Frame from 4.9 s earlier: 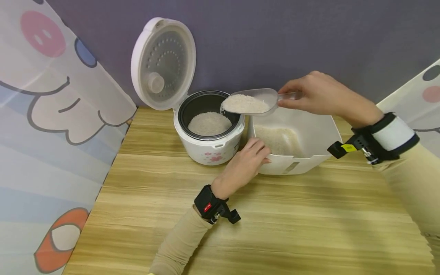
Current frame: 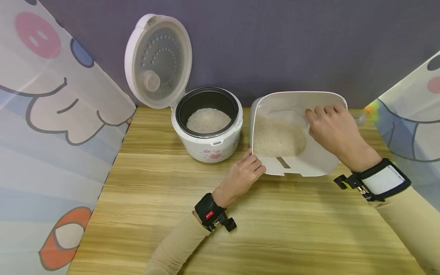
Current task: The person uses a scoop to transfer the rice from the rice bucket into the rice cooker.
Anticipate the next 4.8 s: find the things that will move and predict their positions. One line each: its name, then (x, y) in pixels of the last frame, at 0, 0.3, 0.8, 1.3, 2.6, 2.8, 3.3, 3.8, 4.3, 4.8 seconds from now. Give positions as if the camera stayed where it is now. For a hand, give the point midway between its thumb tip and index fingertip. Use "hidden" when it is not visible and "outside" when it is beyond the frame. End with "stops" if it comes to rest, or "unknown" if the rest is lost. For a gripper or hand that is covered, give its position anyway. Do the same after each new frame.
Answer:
clear plastic rice scoop: (299, 121) (306, 126) (303, 138) (294, 143) (282, 139) (284, 137) (286, 134) (293, 129) (300, 123) (285, 108)
white plastic rice bucket: (298, 134) (298, 131) (297, 128) (297, 128) (296, 126) (296, 125) (295, 123) (295, 121) stops
left hand: (262, 170) (263, 169) (264, 165) (264, 165) (265, 163) (264, 161) (264, 159) (264, 157) stops
right hand: (320, 117) (332, 124) (327, 137) (312, 147) (296, 146) (298, 144) (304, 140) (315, 137) (325, 130) (310, 111)

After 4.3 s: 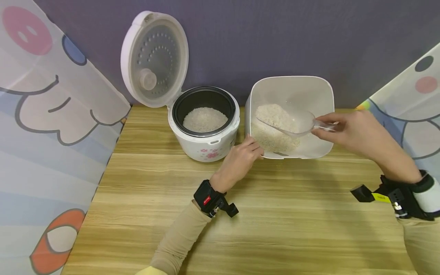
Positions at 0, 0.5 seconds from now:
clear plastic rice scoop: (296, 122) (281, 107)
right hand: (320, 128) (306, 110)

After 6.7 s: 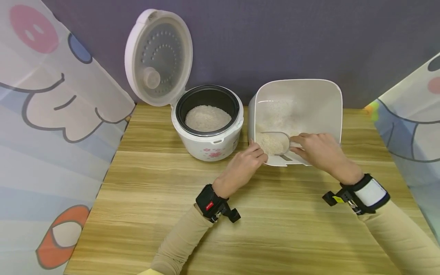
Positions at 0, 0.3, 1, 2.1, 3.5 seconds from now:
clear plastic rice scoop: (280, 143) (280, 141) (285, 133) (299, 125) (245, 92)
right hand: (293, 145) (294, 145) (303, 139) (325, 132) (264, 89)

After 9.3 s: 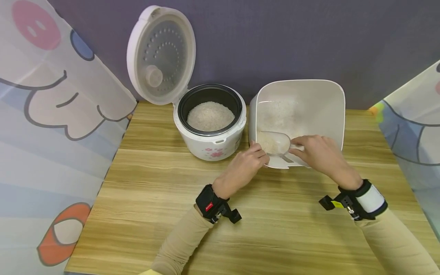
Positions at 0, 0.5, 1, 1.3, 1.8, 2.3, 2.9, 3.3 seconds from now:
clear plastic rice scoop: (280, 144) (283, 141) (286, 137) (287, 134) (295, 132) (306, 127) (275, 109) (249, 92)
right hand: (293, 148) (297, 146) (304, 143) (306, 142) (320, 141) (336, 136) (303, 111) (273, 89)

